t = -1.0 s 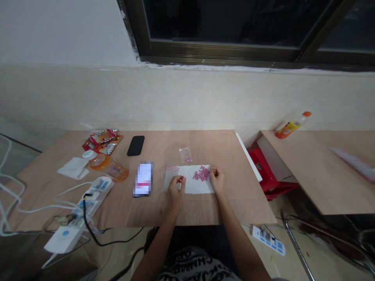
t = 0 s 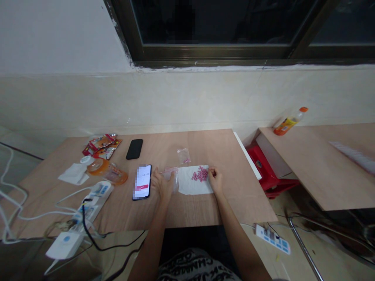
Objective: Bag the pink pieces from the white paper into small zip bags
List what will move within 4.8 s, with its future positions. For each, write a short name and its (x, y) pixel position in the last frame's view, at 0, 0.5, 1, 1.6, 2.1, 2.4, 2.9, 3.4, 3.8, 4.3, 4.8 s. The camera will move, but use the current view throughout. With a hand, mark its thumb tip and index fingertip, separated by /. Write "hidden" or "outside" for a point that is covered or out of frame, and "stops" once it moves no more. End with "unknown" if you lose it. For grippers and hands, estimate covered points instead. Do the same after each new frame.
small clear zip bag: (170, 178) (173, 176) (191, 179) (193, 179) (193, 179) (192, 179) (191, 180) (195, 182) stops
left hand: (172, 172)/(156, 169) (178, 173)/(164, 166) (195, 177)/(186, 169) (196, 178)/(189, 171) (197, 179)/(190, 171) (196, 179)/(190, 171) (192, 178)/(186, 172) (190, 176)/(190, 175) (189, 176)/(190, 177) (190, 176)/(190, 178) (192, 178)/(189, 179)
right hand: (209, 170)/(207, 171) (209, 170)/(208, 170) (208, 169)/(208, 170) (204, 176)/(205, 177) (200, 173)/(200, 174) (196, 174)/(195, 177) (197, 175)/(197, 177) (200, 171)/(199, 173) (206, 172)/(205, 172) (206, 180)/(206, 181) (205, 173)/(205, 174)

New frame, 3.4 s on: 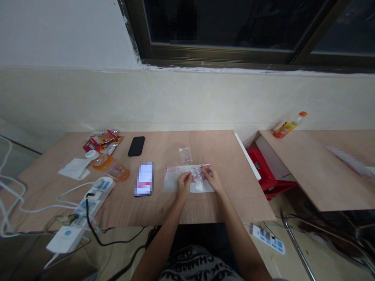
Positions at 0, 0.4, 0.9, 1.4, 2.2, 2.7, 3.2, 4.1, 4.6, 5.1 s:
right hand: (202, 169)/(201, 172) (208, 171)/(207, 171) (207, 179)/(207, 180) (206, 172)/(206, 173) (201, 169)/(201, 172) (207, 179)/(208, 178) (208, 178)/(207, 179) (198, 168)/(198, 171) (204, 172)/(204, 174) (206, 179)/(207, 179)

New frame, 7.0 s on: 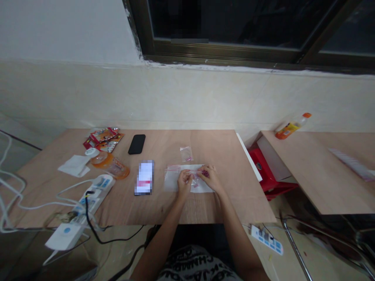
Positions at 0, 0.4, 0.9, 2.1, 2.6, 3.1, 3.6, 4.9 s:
right hand: (198, 173)/(198, 171) (198, 171)/(198, 173) (193, 175)/(192, 180) (204, 165)/(204, 166) (200, 169)/(200, 173) (202, 167)/(202, 171) unknown

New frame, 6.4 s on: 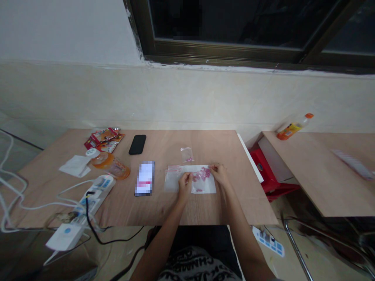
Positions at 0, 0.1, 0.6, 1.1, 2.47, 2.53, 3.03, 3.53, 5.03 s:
right hand: (210, 168)/(210, 169) (210, 169)/(209, 169) (210, 169)/(209, 170) (208, 166)/(207, 168) (212, 172)/(211, 172) (212, 172)/(212, 173) (212, 172)/(212, 173) (209, 169)/(209, 171) (204, 173)/(204, 171)

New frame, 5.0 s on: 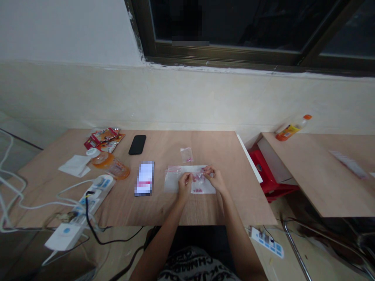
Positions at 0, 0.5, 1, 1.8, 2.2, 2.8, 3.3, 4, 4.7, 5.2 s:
small clear zip bag: (198, 183) (199, 183) (197, 184) (196, 183) (197, 183) (196, 181) (201, 157) (198, 157) stops
left hand: (192, 174)/(193, 178) (192, 174)/(193, 177) (191, 174)/(192, 177) (192, 174)/(192, 177) (192, 174)/(193, 177) (189, 173)/(190, 177) (189, 173)/(188, 173) (192, 175)/(192, 175) (177, 176)/(169, 170) (177, 174)/(166, 168)
right hand: (203, 173)/(204, 171) (202, 173)/(203, 166) (200, 174)/(200, 164) (195, 175)/(193, 163) (194, 174)/(191, 161) (196, 177)/(197, 164) (203, 154)/(207, 145) (214, 167)/(214, 165) (215, 169)/(214, 168) (215, 169)/(213, 168)

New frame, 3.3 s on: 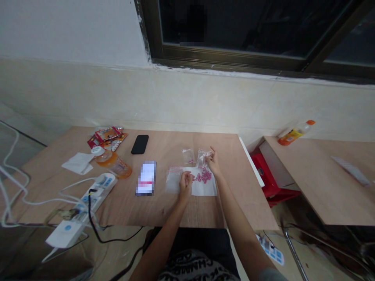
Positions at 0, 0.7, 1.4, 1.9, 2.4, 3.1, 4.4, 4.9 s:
small clear zip bag: (173, 180) (173, 180) (175, 176) (175, 175) (175, 175) (193, 180) (197, 179) (197, 181)
left hand: (191, 175)/(190, 174) (194, 176)/(193, 176) (179, 177)/(171, 171) (179, 175)/(168, 169) (178, 174)/(168, 169) (196, 182)/(191, 172) stops
right hand: (206, 156)/(209, 147) (216, 169)/(216, 167) (217, 171)/(216, 170) (217, 172)/(215, 171) (216, 171)/(215, 171) (216, 171)/(214, 172) (206, 174)/(205, 175) (202, 174)/(201, 176)

